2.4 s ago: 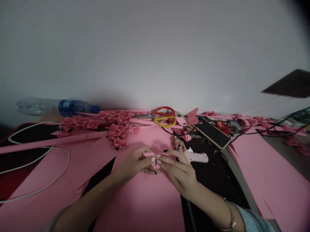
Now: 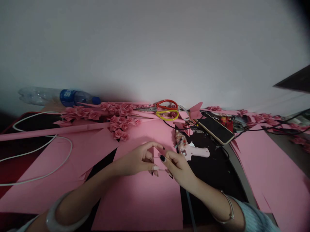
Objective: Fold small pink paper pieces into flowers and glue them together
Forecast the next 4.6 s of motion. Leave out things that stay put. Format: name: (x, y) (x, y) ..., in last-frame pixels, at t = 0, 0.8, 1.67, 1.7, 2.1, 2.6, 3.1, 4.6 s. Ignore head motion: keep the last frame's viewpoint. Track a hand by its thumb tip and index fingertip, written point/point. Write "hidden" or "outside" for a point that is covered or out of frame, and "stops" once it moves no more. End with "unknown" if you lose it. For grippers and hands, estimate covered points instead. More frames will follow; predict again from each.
left hand: (161, 169)/(163, 152) (161, 158)/(157, 161) (159, 161)/(166, 154) (159, 162)/(166, 155) (160, 156)/(166, 159) (161, 162)/(165, 153) (160, 161)/(164, 152) (160, 159)/(162, 149)
right hand: (161, 157)/(171, 168) (166, 159)/(170, 167) (164, 160)/(165, 165) (164, 160)/(165, 164) stops

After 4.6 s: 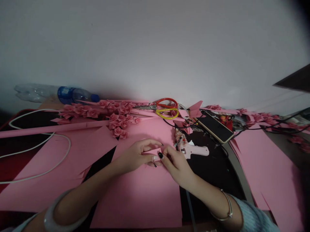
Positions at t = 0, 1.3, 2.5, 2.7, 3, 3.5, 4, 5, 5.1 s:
small folded pink paper flower: (155, 153) (156, 154) (159, 150) (162, 149) (157, 148) (159, 150) (156, 154) stops
left hand: (160, 158)/(162, 147) (158, 159)/(155, 130) (158, 153)/(155, 148) (159, 152)/(158, 153) (158, 148)/(155, 156) (157, 154)/(162, 143) (159, 154)/(156, 156) (160, 157)/(158, 155) (159, 157)/(157, 154)
right hand: (162, 154)/(166, 161) (164, 153)/(169, 164) (163, 153)/(165, 163) (164, 153)/(164, 164) (162, 156)/(166, 167) (166, 152)/(160, 149) (168, 156)/(157, 151) (167, 157)/(154, 154) (167, 157)/(154, 155)

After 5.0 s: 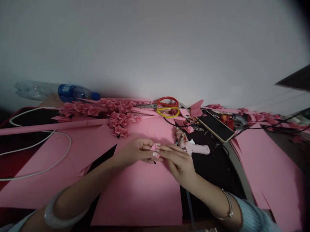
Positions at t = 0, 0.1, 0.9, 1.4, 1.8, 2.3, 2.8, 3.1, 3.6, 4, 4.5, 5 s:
small folded pink paper flower: (156, 151) (156, 152) (158, 160) (158, 167) (159, 164) (158, 151) (159, 147) (159, 151) stops
left hand: (160, 155)/(158, 153) (160, 155)/(158, 153) (161, 167)/(160, 154) (160, 173)/(161, 158) (162, 162)/(162, 154) (157, 145)/(155, 152) (157, 147)/(158, 149) (158, 150)/(152, 160) (156, 150)/(159, 150) (158, 149)/(154, 149) (161, 150)/(152, 149) (160, 151)/(151, 151)
right hand: (167, 155)/(155, 152) (167, 155)/(155, 153) (162, 158)/(169, 168) (161, 161)/(169, 170) (161, 157)/(167, 168) (159, 159)/(167, 167) (164, 151)/(166, 157) (165, 150)/(166, 156) (164, 152)/(165, 150) (164, 152)/(165, 149) (162, 154)/(164, 150) (163, 157)/(163, 150)

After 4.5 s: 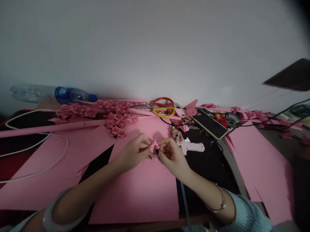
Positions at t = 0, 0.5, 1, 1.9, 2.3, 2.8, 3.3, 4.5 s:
small folded pink paper flower: (155, 148) (154, 149) (154, 150) (157, 148) (150, 139) stops
pale pink hot glue gun: (186, 146) (186, 146) (186, 146) (186, 146) (182, 144) (182, 142) (196, 141) (198, 140)
long translucent glue stick: (186, 203) (186, 203) (186, 203) (186, 203) (186, 203) (186, 203) (186, 203) (227, 196)
left hand: (157, 148)/(149, 148) (156, 150)/(148, 150) (156, 150)/(149, 150) (156, 150)/(149, 150) (153, 141)/(144, 140) (153, 141)/(145, 139) stops
right hand: (158, 153)/(160, 148) (159, 155)/(159, 149) (159, 155)/(158, 148) (159, 153)/(158, 148) (184, 153)/(177, 143) (197, 145)/(186, 138) (208, 148)/(201, 140) (207, 177)/(209, 181)

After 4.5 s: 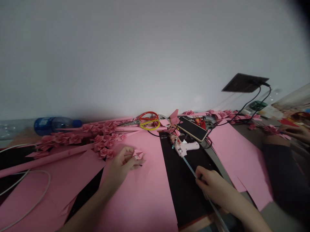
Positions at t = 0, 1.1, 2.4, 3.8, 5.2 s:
pale pink hot glue gun: (182, 146) (182, 146) (182, 146) (182, 145) (188, 143)
long translucent glue stick: (204, 192) (203, 192) (198, 187) (196, 184) (211, 186)
left hand: (141, 154)/(135, 154) (141, 154)/(136, 153) (142, 154)/(136, 153) (172, 142)/(171, 147) (182, 145)/(181, 151)
right hand: (198, 179)/(199, 182) (196, 179)/(198, 182) (183, 164)/(186, 168) (182, 161)/(178, 161) (191, 162)/(189, 164)

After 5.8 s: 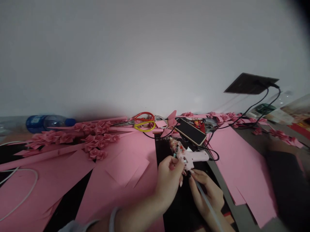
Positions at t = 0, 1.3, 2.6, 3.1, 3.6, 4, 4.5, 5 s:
pale pink hot glue gun: (188, 156) (187, 147) (180, 145) (181, 145) (180, 145) (181, 149) (181, 153) (180, 155)
long translucent glue stick: (206, 201) (204, 183) (210, 189) (207, 186) (207, 186) (205, 188) (204, 190) (202, 194)
left hand: (184, 159)/(180, 167) (184, 159)/(182, 164) (178, 151)/(176, 160) stops
right hand: (192, 176)/(190, 177) (187, 166)/(187, 163) (187, 164)/(186, 168) (186, 163)/(186, 166) (185, 163)/(186, 165) (181, 178)/(178, 173) (201, 178)/(199, 164) (192, 155)/(178, 148)

